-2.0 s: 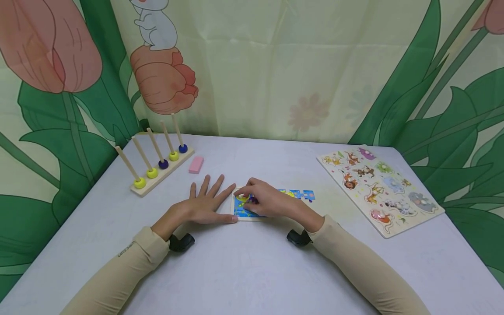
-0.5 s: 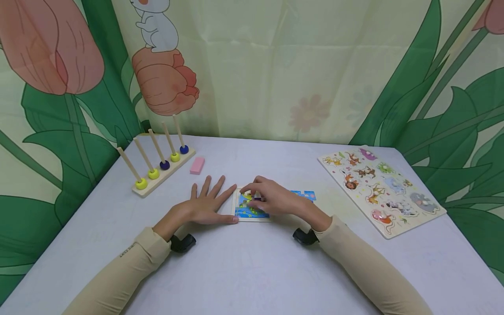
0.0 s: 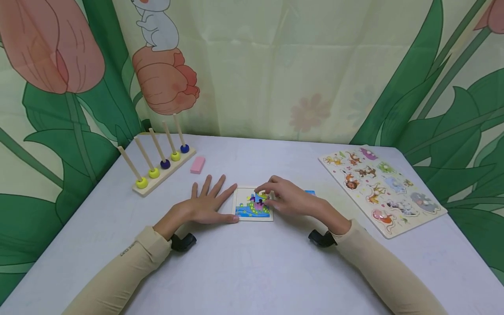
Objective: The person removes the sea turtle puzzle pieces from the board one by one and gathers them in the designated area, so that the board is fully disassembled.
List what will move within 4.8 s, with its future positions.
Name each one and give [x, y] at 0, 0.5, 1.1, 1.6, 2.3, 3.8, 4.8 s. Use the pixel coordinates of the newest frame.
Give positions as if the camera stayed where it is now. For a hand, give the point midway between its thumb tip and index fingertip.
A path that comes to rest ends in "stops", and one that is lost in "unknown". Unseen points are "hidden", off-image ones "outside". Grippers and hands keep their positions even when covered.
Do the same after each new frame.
blue and yellow jigsaw piece: [257, 199] [272, 202] [284, 205] [284, 204] [284, 205] hidden hidden
right hand: [262, 200] [277, 205] [286, 208] [286, 208] [286, 210] [257, 200] [257, 201]

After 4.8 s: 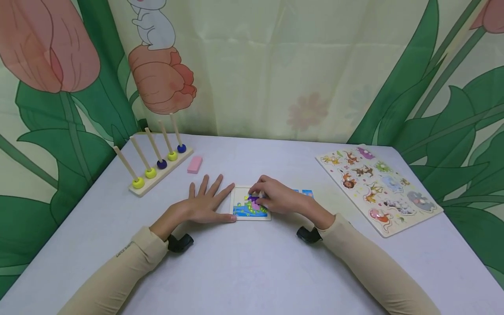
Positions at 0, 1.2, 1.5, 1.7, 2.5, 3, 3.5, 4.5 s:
purple, pink and yellow jigsaw piece: [253, 202] [253, 201] [253, 201] [252, 201] [253, 200] [258, 200] [271, 202] [296, 204]
right hand: [254, 201] [253, 202] [253, 202] [252, 202] [253, 202] [261, 203] [275, 205] [302, 207]

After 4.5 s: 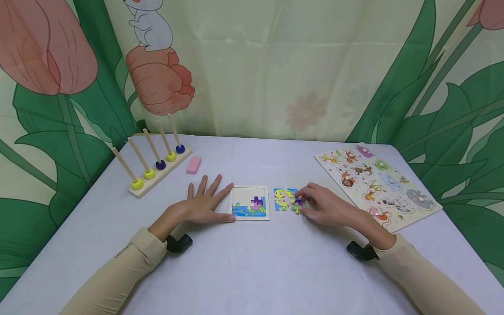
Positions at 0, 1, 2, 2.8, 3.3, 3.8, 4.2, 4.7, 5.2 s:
right hand: [301, 206] [299, 207] [284, 207] [260, 205] stops

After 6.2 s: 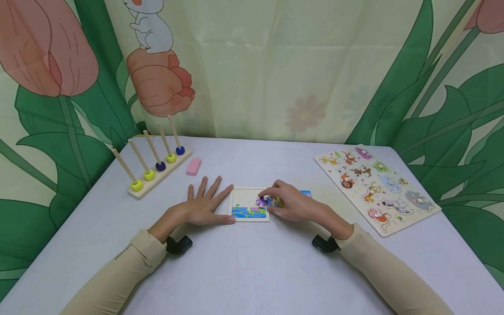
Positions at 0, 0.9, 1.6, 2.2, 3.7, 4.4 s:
purple and blue jigsaw piece: [265, 201] [280, 202] [301, 202] [307, 205] [307, 206] hidden
right hand: [266, 205] [283, 205] [303, 207] [310, 208] [305, 208] [272, 208]

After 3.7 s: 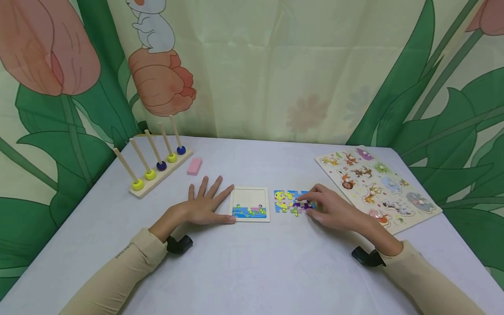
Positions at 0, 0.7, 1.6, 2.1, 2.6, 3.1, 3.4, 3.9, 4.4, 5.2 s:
right hand: [305, 208] [273, 208] [247, 210] [244, 210] [244, 211] [244, 211] [244, 211] stops

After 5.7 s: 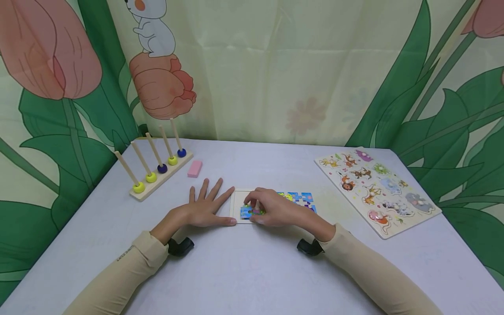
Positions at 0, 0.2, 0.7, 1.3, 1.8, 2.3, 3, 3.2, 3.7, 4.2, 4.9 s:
light blue corner jigsaw piece: [247, 213] [251, 213] [271, 214] [284, 222] [284, 222] [284, 221] hidden hidden hidden hidden hidden
right hand: [250, 214] [256, 214] [274, 215] [288, 224] [288, 224] [287, 224] [264, 220] [260, 219] [254, 214] stops

